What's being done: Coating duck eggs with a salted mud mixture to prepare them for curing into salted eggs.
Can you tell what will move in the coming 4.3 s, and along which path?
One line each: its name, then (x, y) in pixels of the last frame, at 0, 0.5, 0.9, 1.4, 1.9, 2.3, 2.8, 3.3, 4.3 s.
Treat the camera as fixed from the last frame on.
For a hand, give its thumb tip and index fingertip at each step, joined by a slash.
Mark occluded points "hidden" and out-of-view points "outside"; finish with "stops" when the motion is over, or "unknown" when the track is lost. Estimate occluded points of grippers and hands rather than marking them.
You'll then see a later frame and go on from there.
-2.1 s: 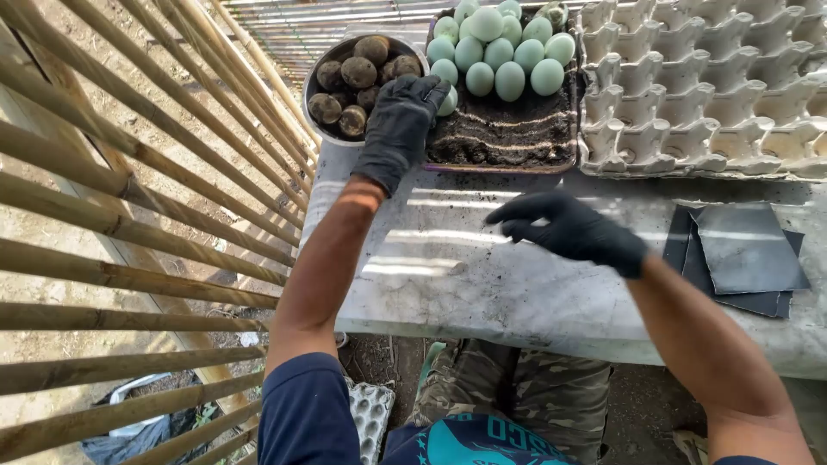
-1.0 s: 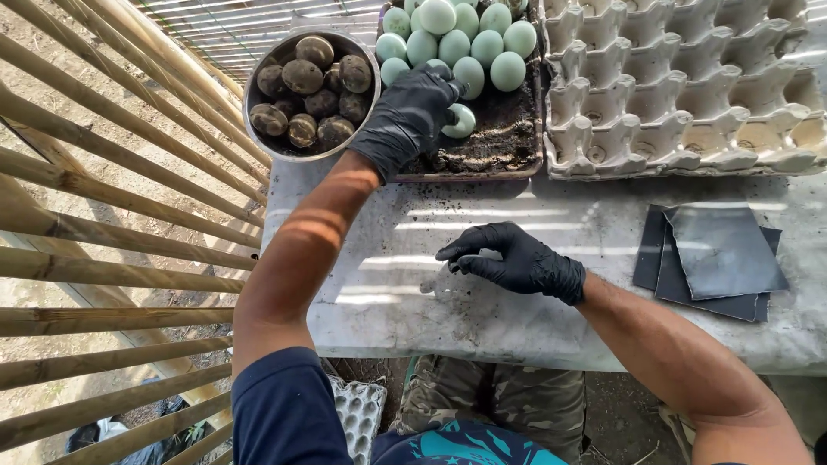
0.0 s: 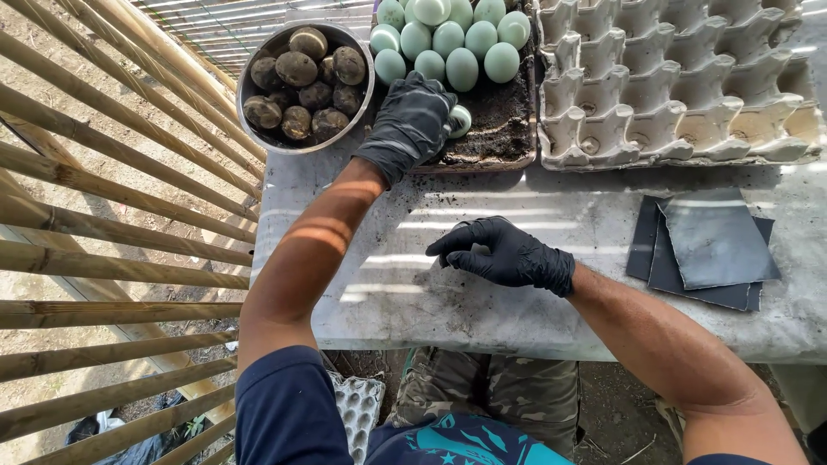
duck egg: (457, 121) (466, 127) (494, 110) (487, 132) (488, 139) (479, 128) (408, 139) (441, 120) (465, 128)
left hand: (440, 124)/(444, 113) (460, 141)/(466, 123) (493, 112)/(498, 119) (475, 119)/(494, 117) (462, 135)/(489, 116) (473, 142)/(468, 126) (403, 148)/(406, 132) (422, 102)/(442, 99) (474, 113)/(462, 113)

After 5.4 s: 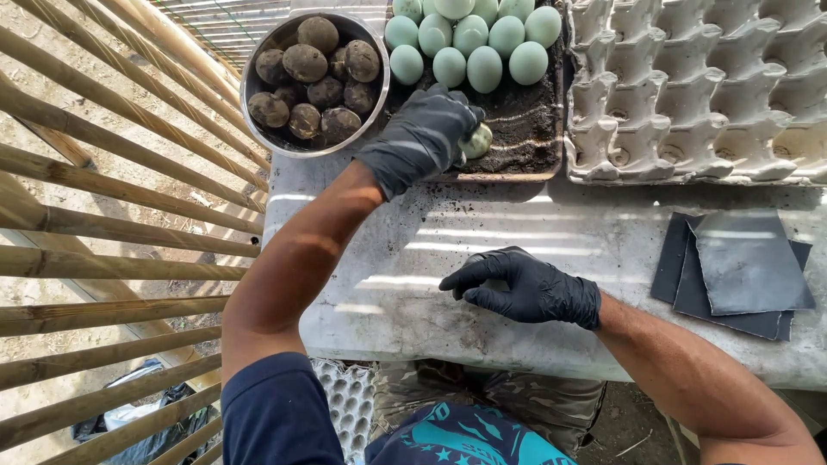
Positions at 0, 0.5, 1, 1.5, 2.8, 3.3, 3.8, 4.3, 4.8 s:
duck egg: (476, 141) (478, 144) (485, 154) (488, 152) (490, 148) (472, 131) (462, 131) (459, 121) (474, 136)
left hand: (462, 163)/(466, 136) (478, 134)/(487, 117) (487, 165)/(492, 136) (495, 115)/(495, 103) (507, 159)/(494, 125) (467, 133)/(463, 121) (457, 139)/(452, 116) (434, 108)/(458, 75) (471, 139)/(484, 120)

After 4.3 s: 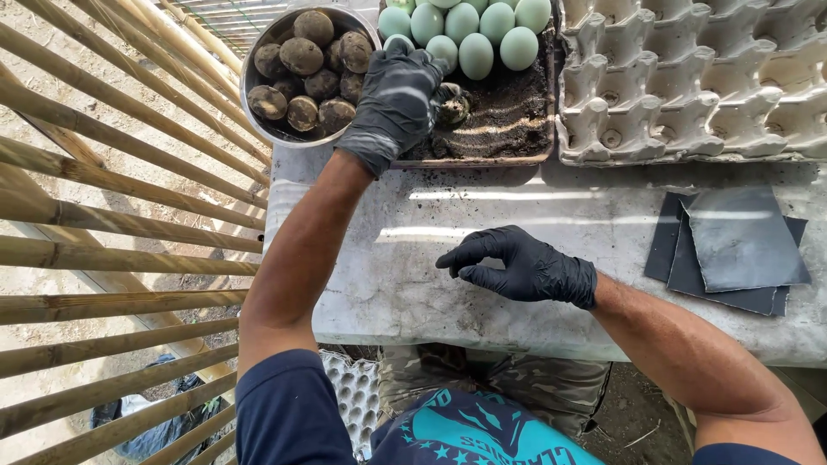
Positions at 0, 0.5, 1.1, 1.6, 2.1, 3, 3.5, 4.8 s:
duck egg: (452, 107) (467, 121) (476, 115) hidden hidden (429, 108) (455, 114) (495, 125)
left hand: (428, 95)/(450, 62) (464, 124)/(475, 105) (469, 112)/(481, 85) (511, 123)/(469, 137) (503, 150)/(481, 127) (460, 164)/(450, 106) (471, 158)/(451, 100) (502, 197)/(496, 125)

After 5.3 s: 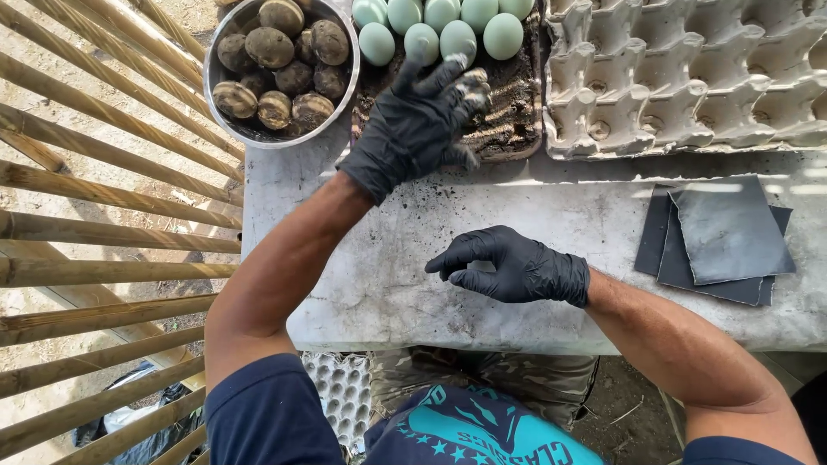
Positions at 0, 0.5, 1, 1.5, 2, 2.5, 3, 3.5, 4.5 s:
duck egg: (461, 116) (445, 112) (436, 115) (441, 120) (444, 122) (443, 117) (455, 108) hidden hidden
left hand: (486, 166)/(484, 91) (466, 160)/(439, 102) (456, 156)/(441, 107) (469, 169)/(432, 101) (448, 131)/(442, 112) (418, 90)/(439, 69) (477, 143)/(420, 88) (490, 157)/(462, 82) (504, 176)/(530, 76)

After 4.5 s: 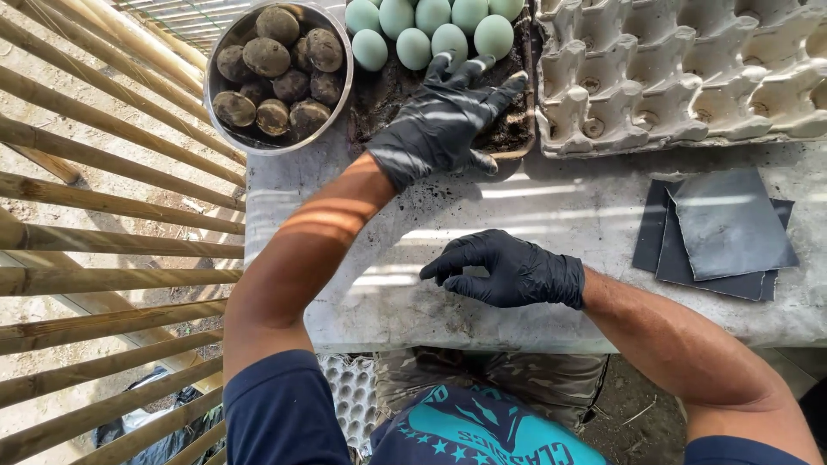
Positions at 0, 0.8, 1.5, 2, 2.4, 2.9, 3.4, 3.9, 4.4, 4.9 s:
duck egg: hidden (467, 112) (463, 112) (470, 108) (451, 110) (446, 113) (456, 115) (459, 117) (455, 132) (445, 125)
left hand: (500, 176)/(522, 75) (405, 103)/(426, 60) (467, 145)/(453, 127) (462, 121)/(471, 113) (437, 135)/(438, 114) (397, 113)/(425, 84) (419, 92)/(466, 82) (447, 70)/(450, 79) (429, 136)/(479, 89) (446, 131)/(446, 105)

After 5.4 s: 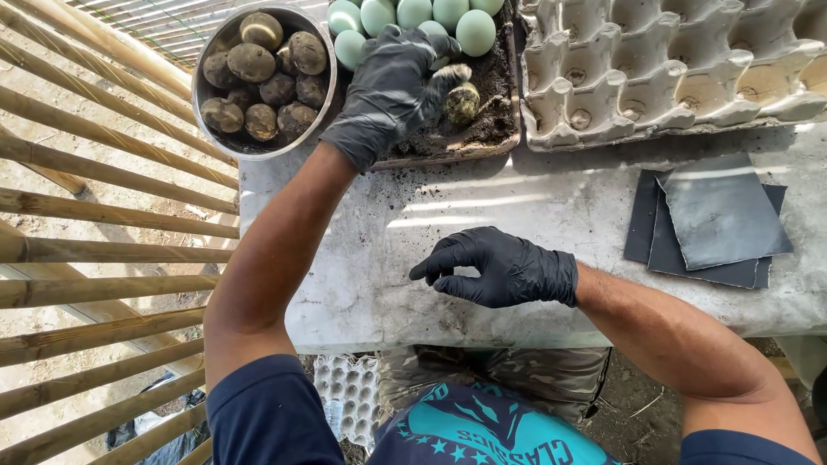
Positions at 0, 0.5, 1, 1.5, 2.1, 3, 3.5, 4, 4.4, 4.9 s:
duck egg: (460, 103) (460, 104) (455, 112) (451, 119) (452, 121) stops
left hand: (446, 79)/(450, 45) (462, 107)/(466, 88) (416, 95)/(463, 83) (448, 120)/(438, 110) (451, 144)/(441, 110) (460, 134)/(452, 90) (453, 140)/(446, 99) (451, 139)/(435, 98) (447, 147)/(443, 110) (441, 155)/(450, 109)

